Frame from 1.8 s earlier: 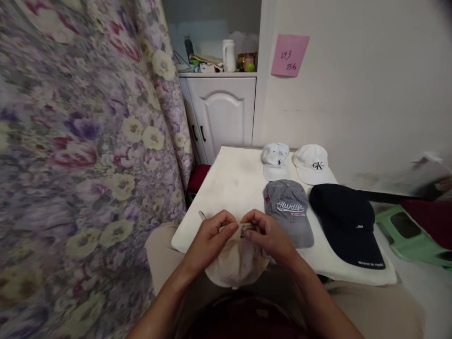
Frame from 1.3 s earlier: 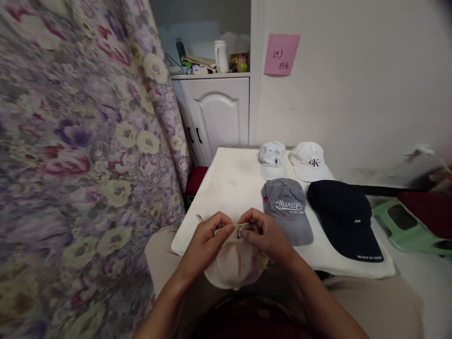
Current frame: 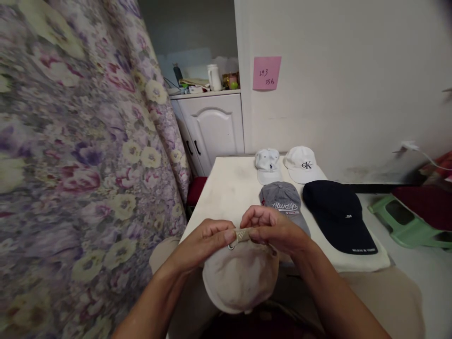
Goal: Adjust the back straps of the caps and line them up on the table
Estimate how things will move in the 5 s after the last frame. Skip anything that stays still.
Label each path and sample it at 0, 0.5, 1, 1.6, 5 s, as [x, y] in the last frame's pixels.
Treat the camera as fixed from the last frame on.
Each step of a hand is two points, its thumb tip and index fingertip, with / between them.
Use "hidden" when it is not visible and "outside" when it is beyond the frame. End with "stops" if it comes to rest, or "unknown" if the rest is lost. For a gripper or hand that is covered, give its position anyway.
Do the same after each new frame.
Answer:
beige baseball cap: [241, 272] [245, 275] [260, 276] [255, 272] [228, 226]
left hand: [238, 233]/[228, 248] [223, 228]/[220, 239] [226, 242]/[234, 246] [220, 246]/[234, 245] [206, 217]/[208, 214]
right hand: [248, 235]/[245, 227] [273, 236]/[260, 235] [270, 221]/[268, 222] [271, 220]/[267, 220] [246, 215]/[243, 215]

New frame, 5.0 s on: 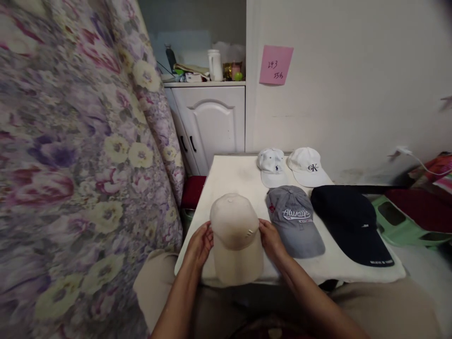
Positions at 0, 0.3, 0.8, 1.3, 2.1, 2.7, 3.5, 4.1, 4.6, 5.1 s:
beige baseball cap: [236, 236] [236, 244] [237, 247] [241, 235] [238, 185] [242, 175] [242, 178] stops
right hand: [256, 224]/[252, 223] [256, 228]/[254, 224] [261, 250]/[255, 245] [266, 252]/[255, 241] [258, 248]/[252, 245] [254, 247]/[250, 245] [257, 247]/[252, 247] [260, 248]/[253, 248] stops

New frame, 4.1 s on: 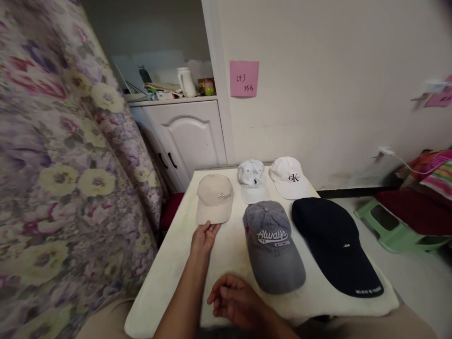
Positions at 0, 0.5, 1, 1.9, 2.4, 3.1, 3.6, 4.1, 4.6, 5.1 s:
left hand: [211, 223]/[206, 220] [211, 225]/[206, 224] [211, 225]/[206, 224] [213, 244]/[211, 240] [224, 252]/[226, 248] [227, 250]/[227, 247] [226, 251]/[227, 248] [228, 265]/[230, 262] [239, 278]/[242, 279] [237, 279]/[242, 279]
right hand: [223, 294]/[218, 292] [225, 294]/[220, 294] [224, 297]/[219, 296] [221, 301]/[219, 297] [220, 297]/[218, 291] [222, 293]/[218, 286] [222, 294]/[219, 288] [227, 303]/[231, 295] [237, 297]/[240, 300] [234, 299]/[240, 301]

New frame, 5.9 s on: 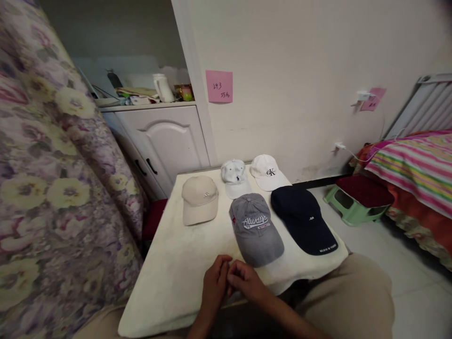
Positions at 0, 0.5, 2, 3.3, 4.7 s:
left hand: [227, 262]/[232, 263] [228, 262]/[233, 265] [236, 265]/[241, 268] [231, 279]/[238, 266] [224, 274]/[229, 261]
right hand: [227, 277]/[231, 279] [227, 278]/[232, 280] [235, 278]/[228, 274] [233, 286]/[222, 277] [230, 285]/[218, 276]

